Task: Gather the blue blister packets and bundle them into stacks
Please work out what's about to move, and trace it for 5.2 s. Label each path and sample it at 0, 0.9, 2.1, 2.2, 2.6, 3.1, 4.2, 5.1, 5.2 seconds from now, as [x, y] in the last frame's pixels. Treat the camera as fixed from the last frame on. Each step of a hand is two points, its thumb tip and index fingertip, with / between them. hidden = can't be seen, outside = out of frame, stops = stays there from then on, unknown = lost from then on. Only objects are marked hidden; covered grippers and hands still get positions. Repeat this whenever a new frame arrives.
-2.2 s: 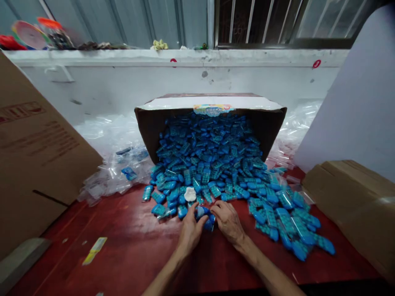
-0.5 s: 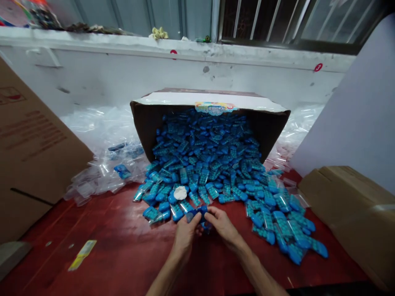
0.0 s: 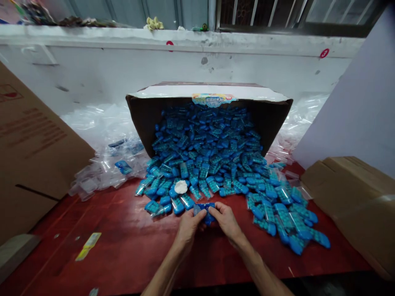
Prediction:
blue printed plastic sleeve: [205, 210] [202, 216] [197, 216] stops
blue blister packet: hidden [216, 181] [214, 208] [214, 209] [214, 212] [213, 211] [213, 215] [215, 213] [217, 212]
left hand: [207, 210]/[205, 215] [193, 214]/[193, 219] [193, 209]/[196, 219] [192, 208]/[196, 220] [192, 208]/[196, 219] [190, 205]/[195, 216] [190, 207]/[194, 215] stops
right hand: [209, 208]/[210, 214] [213, 188]/[211, 183] [219, 207]/[221, 200] [219, 208]/[222, 200] [218, 213]/[223, 207] [218, 212]/[223, 207] [217, 216]/[222, 209] [221, 216]/[225, 209] [221, 216]/[226, 209]

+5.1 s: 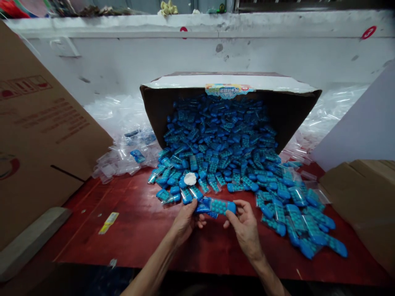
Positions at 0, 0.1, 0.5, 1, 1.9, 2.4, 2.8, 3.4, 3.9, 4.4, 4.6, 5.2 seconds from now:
blue printed plastic sleeve: [204, 206] [204, 206] [204, 207] [205, 208] [213, 209] [212, 213] [213, 215] [214, 216] [176, 215] [121, 210] stops
blue blister packet: [223, 206] [225, 206] [222, 208] [220, 212] [216, 212] [214, 218] [216, 221] [218, 221] [178, 217] [123, 207] stops
left hand: [198, 199]/[202, 208] [198, 200]/[202, 208] [198, 201]/[201, 208] [199, 200]/[202, 207] [207, 204]/[211, 204] [210, 209]/[216, 209] [214, 216]/[220, 213] [215, 217]/[221, 217] [175, 216]/[181, 216] [186, 217]/[188, 218] [203, 210]/[204, 214] [209, 205]/[211, 206]
right hand: [228, 210]/[233, 204] [229, 210]/[234, 204] [227, 213]/[233, 206] [225, 217]/[230, 210] [218, 219]/[220, 207] [215, 230]/[219, 195] [218, 236]/[219, 196] [218, 234]/[219, 199] [218, 219]/[214, 206] [216, 203]/[216, 206] [216, 204]/[216, 205] [212, 205]/[212, 201]

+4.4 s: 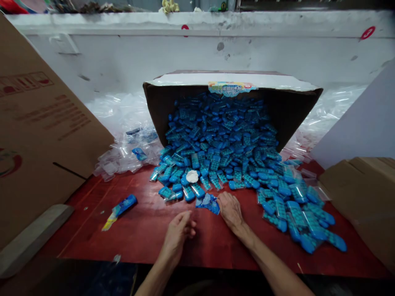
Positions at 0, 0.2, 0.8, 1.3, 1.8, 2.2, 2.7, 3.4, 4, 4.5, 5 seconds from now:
blue blister packet: [238, 184] [238, 184] [238, 184] [238, 184] [235, 184] [238, 193] [237, 192] [227, 201] [225, 205] [225, 204] [220, 207]
left hand: [189, 213]/[191, 214] [206, 206]/[207, 210] [212, 201]/[214, 203] [215, 198]/[215, 204] [207, 202]/[208, 209] [206, 205]/[208, 211] [208, 205]/[210, 211] [207, 205]/[210, 211] [205, 204]/[208, 209] [207, 203]/[210, 207] [212, 204]/[215, 203]
right hand: [218, 200]/[219, 203] [218, 201]/[218, 202] [215, 201]/[214, 198] [217, 199]/[219, 207] [234, 190]/[231, 185] [240, 187]/[238, 180] [234, 194]/[234, 191] [231, 197]/[229, 190] [231, 204]/[232, 195] [231, 204]/[233, 195] [223, 213]/[227, 206]

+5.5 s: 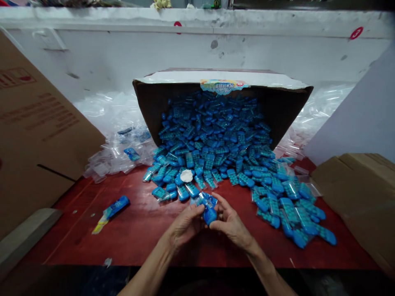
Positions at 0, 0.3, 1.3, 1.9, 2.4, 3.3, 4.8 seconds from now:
blue printed plastic sleeve: [207, 206] [209, 208] [136, 187] stops
blue blister packet: [210, 213] [211, 214] [135, 188] stops
blue blister packet: hidden hidden hidden hidden hidden [209, 177] [223, 193]
left hand: [206, 206]/[211, 206] [206, 207]/[213, 205] [160, 210]/[164, 210] [203, 203]/[203, 205] [210, 197]/[208, 204] [199, 195]/[199, 202] [206, 203]/[207, 208]
right hand: [210, 225]/[213, 195] [211, 225]/[213, 193] [214, 201]/[211, 204] [213, 200]/[210, 202] [212, 197]/[213, 204] [206, 182]/[207, 172] [209, 200]/[207, 193]

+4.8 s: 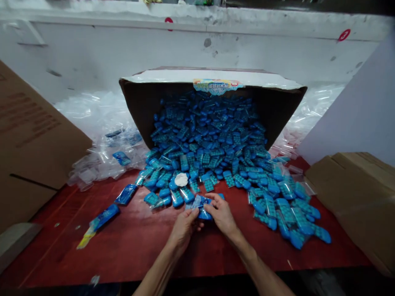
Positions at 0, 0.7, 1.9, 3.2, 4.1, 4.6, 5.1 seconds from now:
blue printed plastic sleeve: [202, 203] [204, 205] [199, 207] [197, 208] [202, 211] [203, 216] [200, 217]
blue blister packet: [220, 197] [227, 200] [216, 204] [211, 210] [205, 214] [205, 221] [200, 222]
left hand: [202, 209]/[203, 214] [195, 208]/[196, 214] [194, 209]/[195, 217] [189, 205]/[192, 210] [197, 207]/[201, 206] [202, 216]/[207, 207] [193, 213]/[197, 211]
right hand: [204, 205]/[202, 198] [225, 192]/[224, 190] [222, 200]/[221, 194] [219, 211]/[220, 205] [207, 220]/[207, 208] [208, 236]/[203, 195] [205, 226]/[201, 203]

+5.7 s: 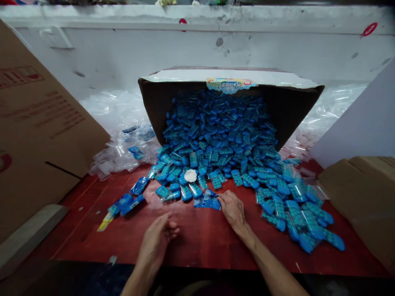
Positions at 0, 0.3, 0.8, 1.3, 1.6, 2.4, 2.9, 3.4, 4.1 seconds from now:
blue blister packet: hidden hidden hidden hidden [213, 176] [232, 189] [239, 191] [238, 190] [233, 192]
left hand: [169, 217]/[170, 215] [208, 204]/[204, 201] [212, 197]/[210, 204] [211, 195]/[211, 201] [205, 197]/[205, 203] [202, 196]/[205, 203] [212, 200]/[213, 202] [209, 200]/[210, 205] [204, 200]/[205, 206]
right hand: [219, 198]/[218, 200] [218, 199]/[216, 198] [212, 197]/[212, 203] [215, 192]/[217, 201] [211, 176]/[214, 172] [233, 191]/[233, 183] [222, 195]/[220, 190] [226, 193]/[222, 187] [236, 198]/[233, 193]

